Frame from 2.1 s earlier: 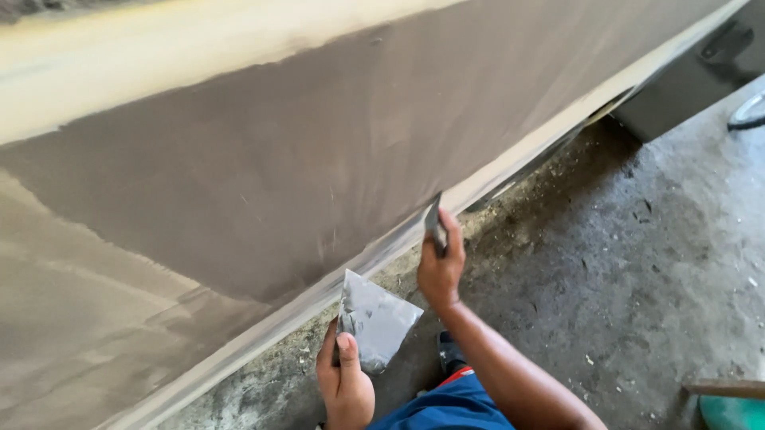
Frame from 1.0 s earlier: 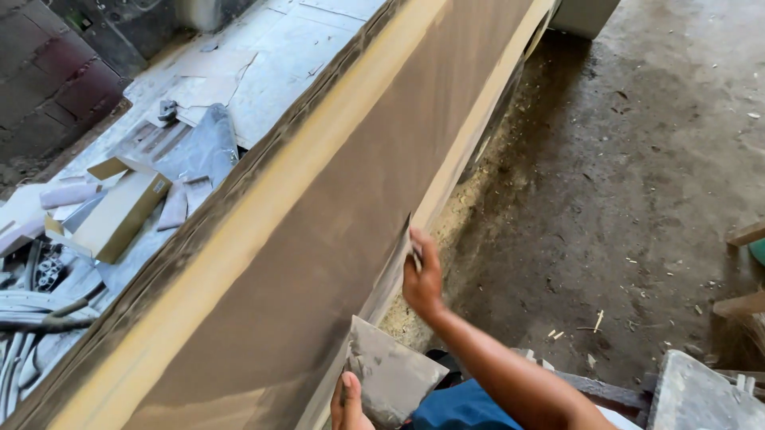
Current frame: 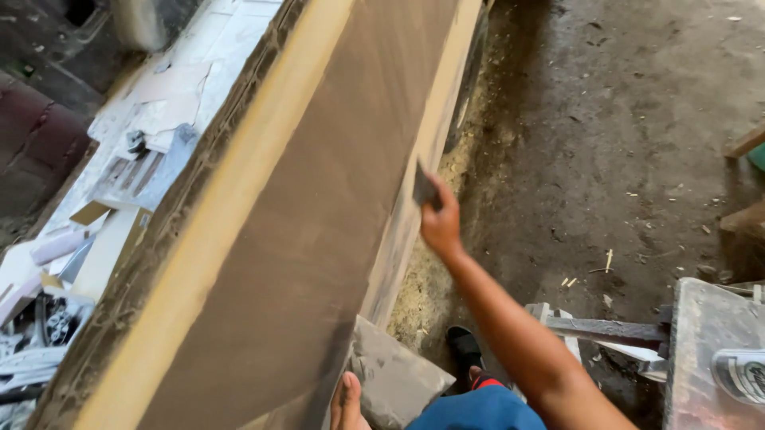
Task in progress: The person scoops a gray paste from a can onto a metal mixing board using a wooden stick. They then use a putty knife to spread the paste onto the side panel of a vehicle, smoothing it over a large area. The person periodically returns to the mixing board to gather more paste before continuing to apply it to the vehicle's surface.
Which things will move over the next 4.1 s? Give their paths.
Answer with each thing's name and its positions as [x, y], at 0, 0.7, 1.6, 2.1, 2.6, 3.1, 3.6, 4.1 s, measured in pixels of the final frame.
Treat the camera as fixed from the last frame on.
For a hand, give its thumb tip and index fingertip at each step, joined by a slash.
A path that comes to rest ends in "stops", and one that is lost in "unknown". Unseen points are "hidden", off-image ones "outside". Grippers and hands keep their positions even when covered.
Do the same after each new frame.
metal mixing board: [394, 375] [435, 359] [434, 345] [421, 346] [409, 318] [426, 317] [398, 372] [392, 387]
putty knife: [423, 186] [421, 231] [425, 183] [413, 269] [463, 310] [469, 321] [417, 253] [402, 253]
left hand: [358, 397]/[349, 385] [396, 357]/[411, 344] [398, 345]/[414, 334] [384, 349]/[395, 336] [380, 326]/[392, 322] [426, 338]/[419, 322] [397, 390]/[388, 368] [386, 410]/[381, 388]
right hand: [424, 200]/[420, 172] [429, 243]/[416, 220] [433, 197]/[418, 174] [428, 272]/[413, 254] [479, 322]/[464, 302] [481, 315]/[467, 295] [426, 257]/[417, 237] [402, 265]/[395, 244]

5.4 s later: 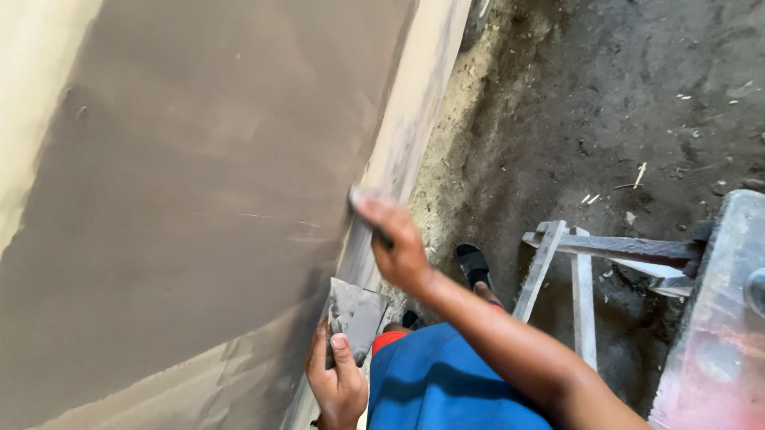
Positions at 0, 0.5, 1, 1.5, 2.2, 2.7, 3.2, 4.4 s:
metal mixing board: [355, 314] [345, 302] [356, 274] [353, 263] [375, 326] [392, 316] [381, 310] [387, 322]
putty knife: [365, 213] [372, 249] [416, 265] [446, 242] [456, 40] [419, 121] [406, 175] [404, 155]
left hand: [338, 334]/[338, 313] [326, 316]/[329, 301] [315, 273]/[330, 268] [307, 266]/[324, 253] [328, 325]/[344, 308] [344, 306]/[363, 294] [334, 306]/[351, 292] [339, 313]/[357, 301]
right hand: [385, 223]/[364, 203] [387, 248]/[367, 226] [436, 276]/[418, 249] [461, 238]/[455, 221] [460, 55]/[454, 20] [425, 134]/[408, 106] [416, 180]/[397, 160] [411, 170]/[392, 149]

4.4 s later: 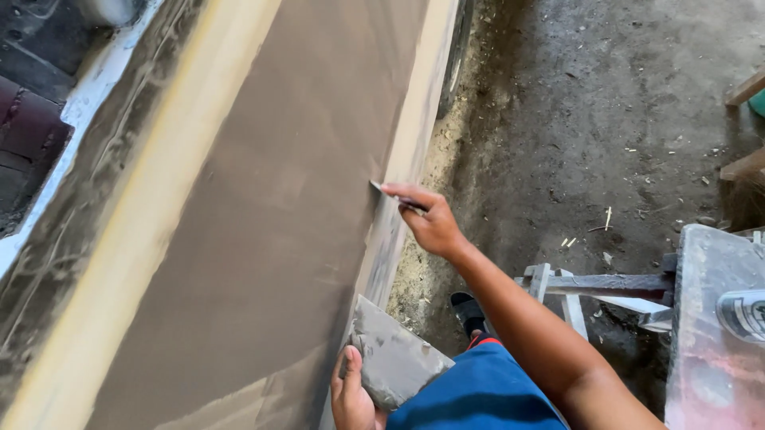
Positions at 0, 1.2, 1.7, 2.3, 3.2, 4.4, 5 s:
metal mixing board: [393, 355] [438, 285] [555, 269] [636, 294] [625, 267] [601, 259] [586, 258]
putty knife: [396, 196] [516, 311] [555, 350] [658, 360] [654, 310] [632, 293] [627, 295]
left hand: [347, 349]/[363, 337] [402, 269]/[417, 266] [523, 244]/[541, 245] [619, 287]/[628, 280] [616, 263]/[617, 254] [594, 245]/[594, 245] [579, 242]/[578, 244]
right hand: [403, 209]/[385, 192] [539, 321]/[529, 291] [585, 357]/[575, 326] [652, 366]/[669, 353] [673, 310]/[668, 308] [653, 292]/[651, 291] [650, 291]/[650, 290]

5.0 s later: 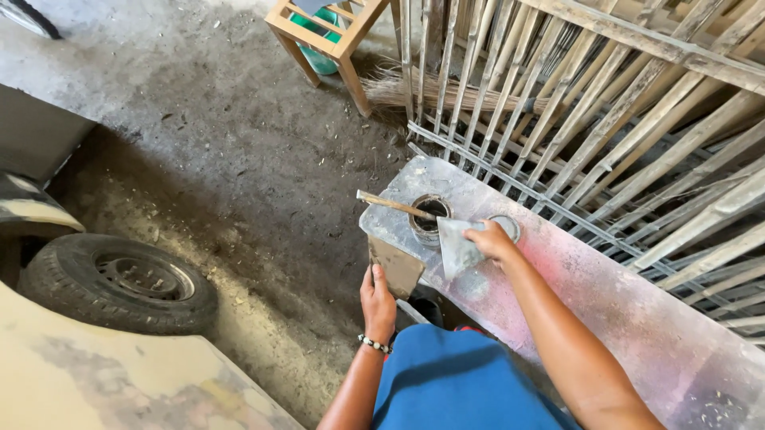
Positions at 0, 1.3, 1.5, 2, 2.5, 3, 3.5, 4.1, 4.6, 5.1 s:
metal mixing board: [396, 265] [403, 298] [395, 329] [387, 408] [436, 419] outside outside outside outside outside
putty knife: [458, 245] [455, 291] [462, 306] [488, 361] [567, 419] outside outside outside outside outside
open can of gray paste: [429, 220] [429, 220] [432, 250] [440, 301] outside outside hidden outside outside outside
wooden stick: [396, 205] [396, 205] [402, 234] [414, 281] [523, 412] outside outside outside outside outside
left hand: [376, 264]/[384, 260] [384, 287]/[386, 291] [377, 319]/[380, 324] [368, 397]/[372, 404] [407, 404]/[412, 405] outside outside outside outside outside
right hand: [462, 230]/[466, 226] [438, 266]/[483, 216] [439, 281]/[480, 235] [457, 324]/[483, 287] [526, 375]/[548, 321] outside outside outside outside outside

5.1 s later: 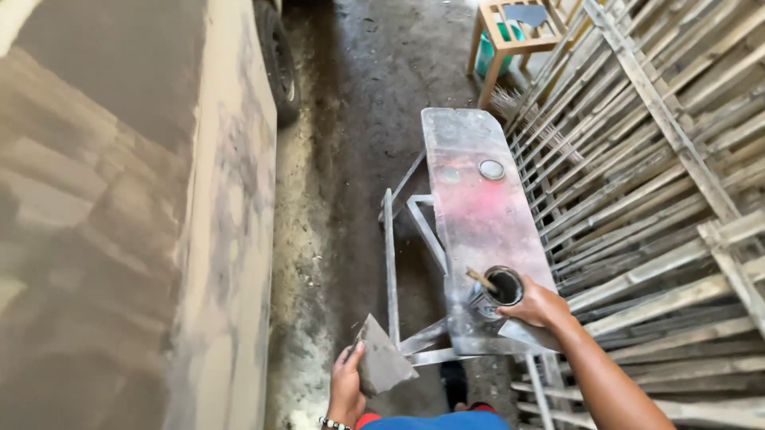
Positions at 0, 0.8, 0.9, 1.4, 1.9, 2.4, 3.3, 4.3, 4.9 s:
metal mixing board: [382, 357] [456, 356] [457, 350] [466, 345] [464, 333] [470, 295] [468, 297] [447, 286] [453, 257]
putty knife: [526, 336] [538, 298] [541, 297] [536, 283] [549, 292] [546, 278] [535, 283] [572, 273] [596, 299]
open can of gray paste: [496, 293] [498, 276] [505, 276] [495, 284] [507, 249] stops
wooden stick: [482, 281] [486, 279] [492, 279] [513, 290] [516, 287] [523, 242] [506, 246] [543, 239] [557, 266]
left hand: [359, 348]/[366, 346] [435, 343]/[439, 338] [434, 337]/[439, 331] [439, 341]/[443, 331] [438, 328]/[443, 318] [448, 290]/[454, 284] [448, 291]/[453, 286] [420, 281]/[429, 275] [420, 254]/[436, 247]
right hand: [498, 316]/[514, 276] [499, 294]/[521, 246] [502, 290]/[527, 243] [507, 288]/[471, 240] [509, 297]/[490, 228] [519, 238]/[509, 238] [500, 239]/[494, 241] [566, 225]/[543, 233] [582, 262]/[562, 257]

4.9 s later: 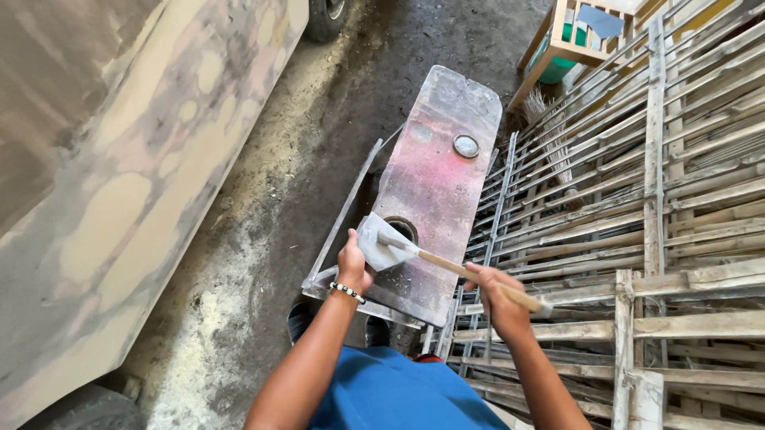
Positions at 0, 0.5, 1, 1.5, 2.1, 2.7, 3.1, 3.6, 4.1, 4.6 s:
metal mixing board: [382, 242] [389, 241] [386, 236] [381, 244] [370, 253] [375, 243] [380, 245] [384, 240] [377, 238] [371, 231]
putty knife: [488, 313] [489, 380] [497, 356] [466, 290] [475, 270] [500, 329] [511, 361] [504, 343] [476, 304] [459, 320]
wooden stick: [464, 272] [452, 301] [469, 284] [452, 239] [458, 240] [472, 263] [478, 290] [482, 270] [463, 244] [440, 242]
left hand: [350, 230]/[370, 229] [361, 227]/[377, 226] [361, 221]/[377, 225] [353, 231]/[369, 233] [341, 240]/[357, 240] [343, 234]/[362, 231] [353, 229]/[367, 229] [356, 226]/[373, 228] [348, 223]/[364, 226] [339, 219]/[357, 217]
right hand: [486, 274]/[471, 266] [457, 327]/[450, 308] [477, 303]/[463, 288] [447, 238]/[442, 233] [479, 231]/[457, 237] [500, 265]/[477, 260] [493, 305]/[480, 290] [490, 288]/[474, 273] [464, 252]/[455, 244] [462, 269]/[445, 288]

